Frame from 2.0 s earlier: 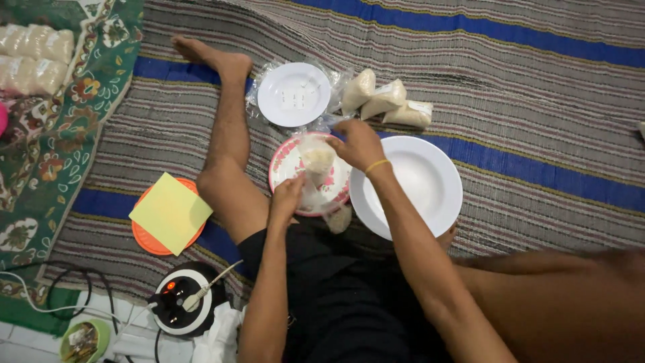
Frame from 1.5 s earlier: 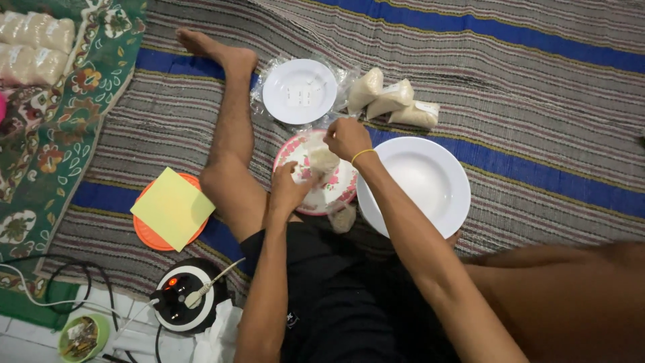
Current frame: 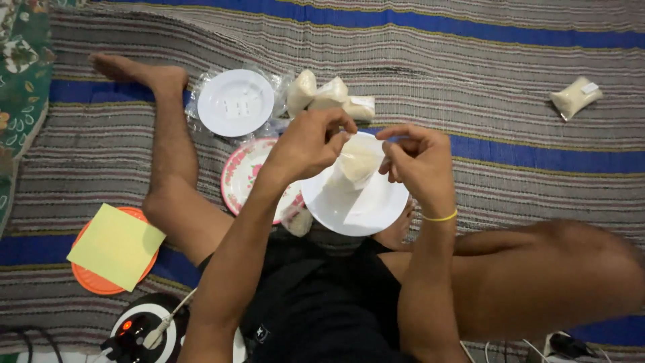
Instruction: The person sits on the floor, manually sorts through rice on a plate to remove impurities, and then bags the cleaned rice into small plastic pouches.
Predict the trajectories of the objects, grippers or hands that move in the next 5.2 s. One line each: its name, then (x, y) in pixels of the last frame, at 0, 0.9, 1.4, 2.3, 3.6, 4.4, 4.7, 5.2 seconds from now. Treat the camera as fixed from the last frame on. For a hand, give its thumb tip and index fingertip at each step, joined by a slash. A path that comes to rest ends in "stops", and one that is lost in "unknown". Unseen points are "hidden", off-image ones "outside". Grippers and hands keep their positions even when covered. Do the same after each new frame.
left hand: (344, 140)/(351, 138) (342, 137)/(349, 134) (341, 141)/(348, 136) (340, 140)/(348, 134) (344, 142)/(350, 136) (352, 178)/(337, 136) (345, 155)/(340, 149) (357, 166)/(344, 146)
right hand: (390, 148)/(380, 136) (380, 152)/(372, 137) (384, 157)/(373, 141) (385, 155)/(376, 142) (385, 153)/(377, 144) (364, 183)/(373, 135) (364, 152)/(369, 148) (355, 183)/(363, 143)

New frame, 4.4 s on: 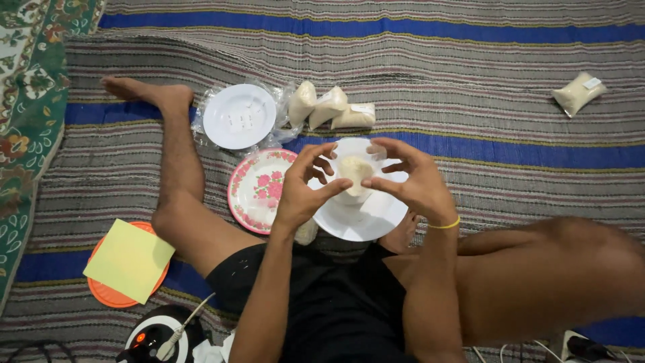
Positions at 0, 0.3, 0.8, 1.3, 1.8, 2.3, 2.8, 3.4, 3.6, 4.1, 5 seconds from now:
left hand: (354, 183)/(337, 144) (345, 161)/(341, 156) (358, 172)/(344, 153) (345, 157)/(333, 160) (347, 174)/(347, 175) (342, 154)/(337, 162) (345, 163)/(340, 169) (364, 169)/(350, 156) (360, 162)/(351, 163) (357, 164)/(352, 162) (353, 163)/(355, 160)
right hand: (365, 188)/(372, 141) (364, 158)/(368, 154) (356, 188)/(363, 150) (352, 168)/(361, 145) (358, 150)/(365, 143) (350, 152)/(357, 146) (348, 152)/(357, 146) (355, 156)/(361, 150) (356, 161)/(368, 143) (358, 182)/(358, 171) (338, 206)/(342, 155)

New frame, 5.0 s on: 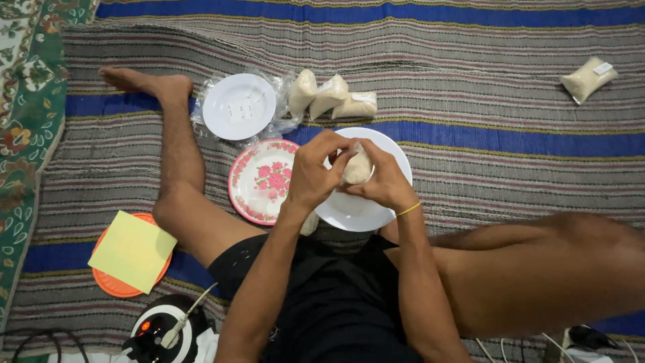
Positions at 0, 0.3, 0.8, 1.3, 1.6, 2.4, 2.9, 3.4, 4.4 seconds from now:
clear plastic pouch of rice: (356, 167) (358, 165) (356, 164) (355, 162) (354, 161) (354, 162) (353, 167) (354, 165) (356, 134)
left hand: (356, 151)/(358, 147) (357, 166)/(360, 166) (356, 174)/(360, 176) (352, 177)/(364, 175) (348, 179)/(360, 175) (330, 191)/(337, 183) (259, 167)/(256, 163) (246, 129)/(244, 123) (244, 108)/(245, 108)
right hand: (341, 195)/(345, 143) (343, 189)/(346, 145) (346, 189)/(346, 148) (346, 187)/(346, 145) (355, 198)/(354, 138) (346, 180)/(353, 139) (348, 181)/(356, 142) (353, 183)/(356, 147) (351, 156)/(357, 119)

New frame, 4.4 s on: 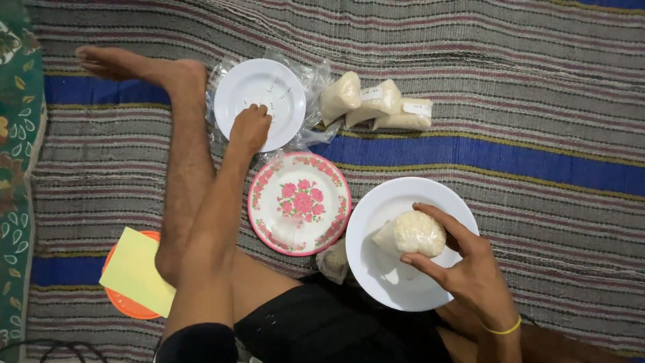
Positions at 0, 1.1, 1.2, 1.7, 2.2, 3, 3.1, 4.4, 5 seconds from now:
clear plastic pouch of rice: (413, 235) (419, 236) (415, 226) (405, 208) (404, 216) stops
small white paper label: hidden (255, 98) (278, 105) (412, 241) (400, 251) (401, 247) (401, 244) (399, 232) (401, 227)
left hand: (264, 124)/(264, 124) (266, 101)/(263, 101) (279, 117)/(271, 114) (393, 264)/(390, 258) (399, 260)/(378, 230) (410, 238)/(400, 229) (410, 234)/(398, 226) (402, 237)/(387, 226) (399, 241)/(387, 235)
right hand: (404, 267)/(415, 210) (408, 267)/(425, 208) (401, 260)/(420, 201) (393, 225)/(424, 180) (391, 232)/(427, 191) (390, 234)/(425, 199) (390, 236)/(425, 200) (398, 206)/(399, 181) (400, 206)/(400, 180)

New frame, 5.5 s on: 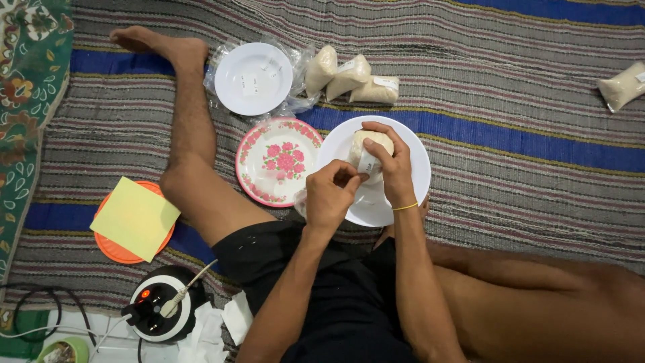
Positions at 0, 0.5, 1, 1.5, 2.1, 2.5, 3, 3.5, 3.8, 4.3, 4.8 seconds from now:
clear plastic pouch of rice: (370, 152) (370, 156) (369, 157) (369, 157) (370, 158) (369, 158) (370, 157) (368, 150) (367, 145) (400, 50) (376, 61)
small white paper label: (368, 164) (370, 168) (368, 169) (368, 170) (371, 170) (370, 170) (369, 169) (371, 154) (373, 145) (411, 45) (380, 63)
left hand: (360, 180)/(358, 176) (358, 184)/(348, 170) (365, 182)/(347, 158) (367, 184)/(349, 156) (373, 186)/(350, 155) (372, 186)/(350, 157) (371, 186)/(349, 154) (358, 178)/(351, 150) (361, 176)/(352, 161) (356, 108)/(346, 72) (381, 58)/(360, 54)
right hand: (365, 142)/(365, 122) (366, 143)/(364, 124) (364, 146)/(362, 128) (365, 145)/(362, 126) (364, 148)/(363, 126) (364, 148)/(363, 126) (362, 148)/(364, 126) (339, 172)/(381, 139) (339, 158)/(374, 135) (389, 79)/(396, 37) (374, 85)/(374, 56)

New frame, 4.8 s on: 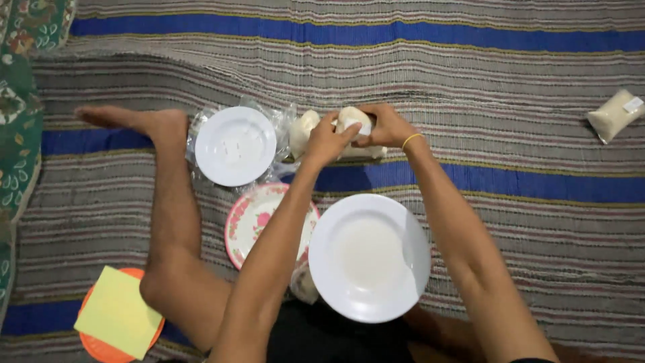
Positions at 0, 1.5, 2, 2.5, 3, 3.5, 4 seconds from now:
clear plastic pouch of rice: (354, 124) (355, 132) (355, 172) stops
small white paper label: (358, 126) (359, 129) (359, 168) stops
left hand: (359, 122)/(338, 114) (297, 153)/(285, 134) (284, 230)/(285, 221) (270, 236)/(272, 227) (265, 241)/(267, 230) (257, 257)/(253, 247) (303, 272)/(292, 261)
right hand: (355, 147)/(351, 119) (364, 156)/(369, 103) (387, 293)/(375, 263) outside (327, 310)/(326, 277) (362, 233)/(358, 217) (385, 183)/(393, 173)

